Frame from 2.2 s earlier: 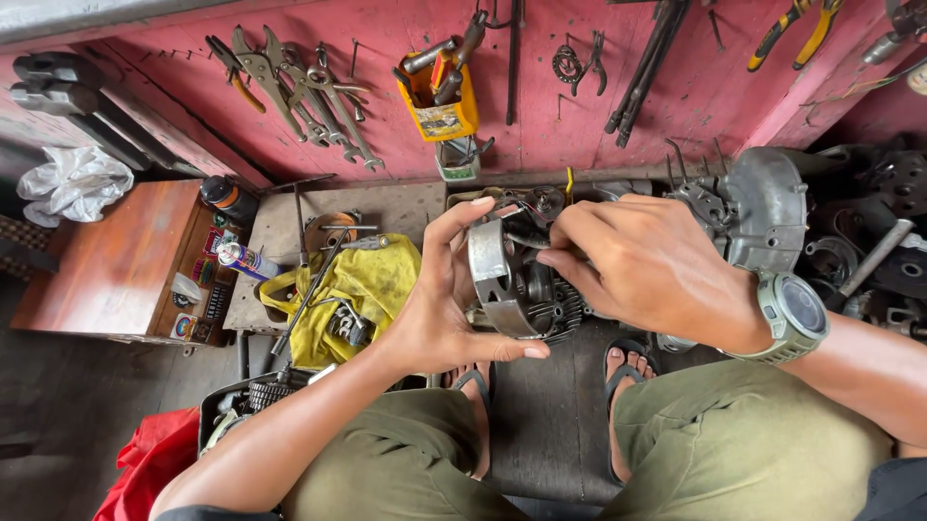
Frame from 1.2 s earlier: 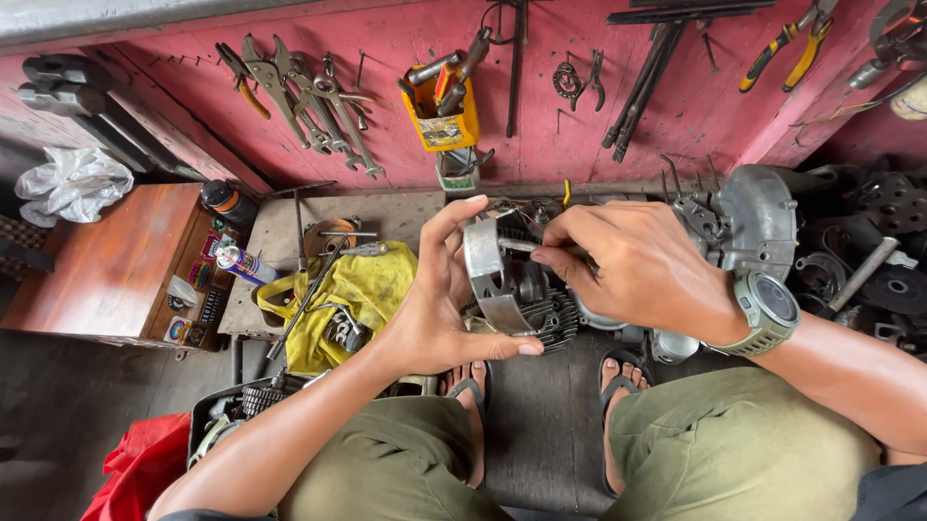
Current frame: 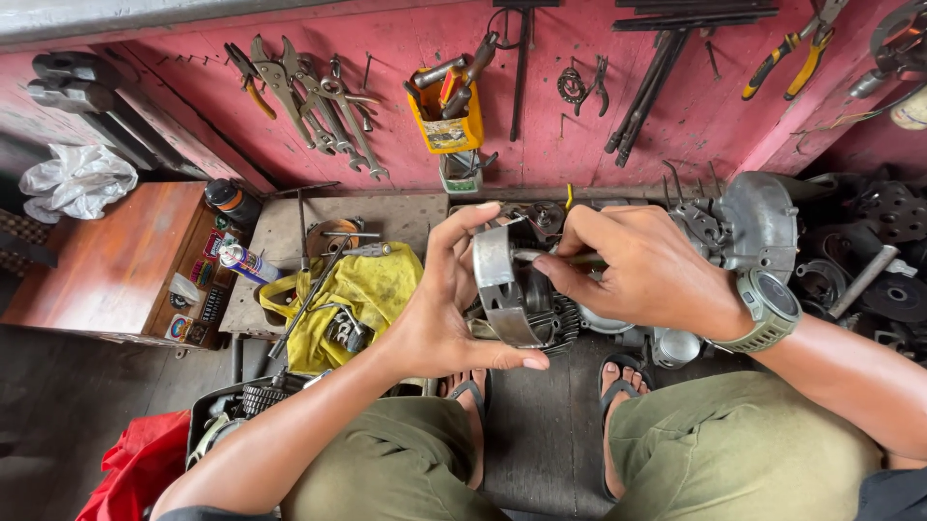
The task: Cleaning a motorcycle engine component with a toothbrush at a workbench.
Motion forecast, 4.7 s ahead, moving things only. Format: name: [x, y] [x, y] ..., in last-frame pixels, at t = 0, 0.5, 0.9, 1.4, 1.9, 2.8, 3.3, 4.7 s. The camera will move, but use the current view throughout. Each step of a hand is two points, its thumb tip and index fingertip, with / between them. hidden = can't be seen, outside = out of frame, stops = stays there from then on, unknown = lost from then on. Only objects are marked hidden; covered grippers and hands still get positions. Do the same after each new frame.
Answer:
round metal clutch housing: [510, 284] [524, 297] [522, 296] [511, 284] [515, 291] [514, 292] [510, 287] [503, 283]
green and white toothbrush: [572, 259] [579, 256] [580, 256] [571, 259] [576, 254] [576, 257] [575, 260] [598, 244]
left hand: [533, 368]/[491, 212] [540, 375]/[513, 226] [540, 375]/[512, 224] [534, 364]/[496, 208] [537, 374]/[504, 216] [536, 373]/[494, 213] [527, 374]/[491, 214] [519, 360]/[494, 203]

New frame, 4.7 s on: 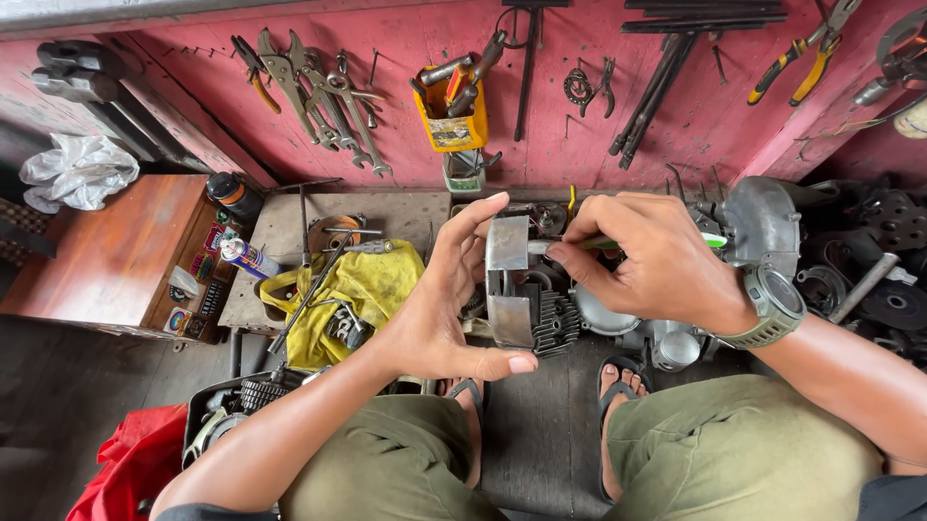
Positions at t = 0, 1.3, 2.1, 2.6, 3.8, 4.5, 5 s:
round metal clutch housing: [511, 281] [508, 280] [508, 277] [510, 277] [525, 272] [516, 261] [507, 269]
green and white toothbrush: [605, 245] [606, 248] [606, 248] [612, 250] [615, 255] [626, 265] [616, 272]
left hand: [527, 358]/[504, 201] [515, 353]/[509, 197] [515, 350]/[510, 195] [517, 349]/[512, 198] [531, 339]/[524, 207] [506, 301]/[523, 208] [494, 285]/[514, 216]
right hand: [554, 249]/[576, 243] [554, 256]/[577, 252] [554, 252]/[565, 243] [554, 258]/[571, 247] [557, 260]/[570, 252] [554, 274]/[568, 273] [545, 287]/[556, 285]

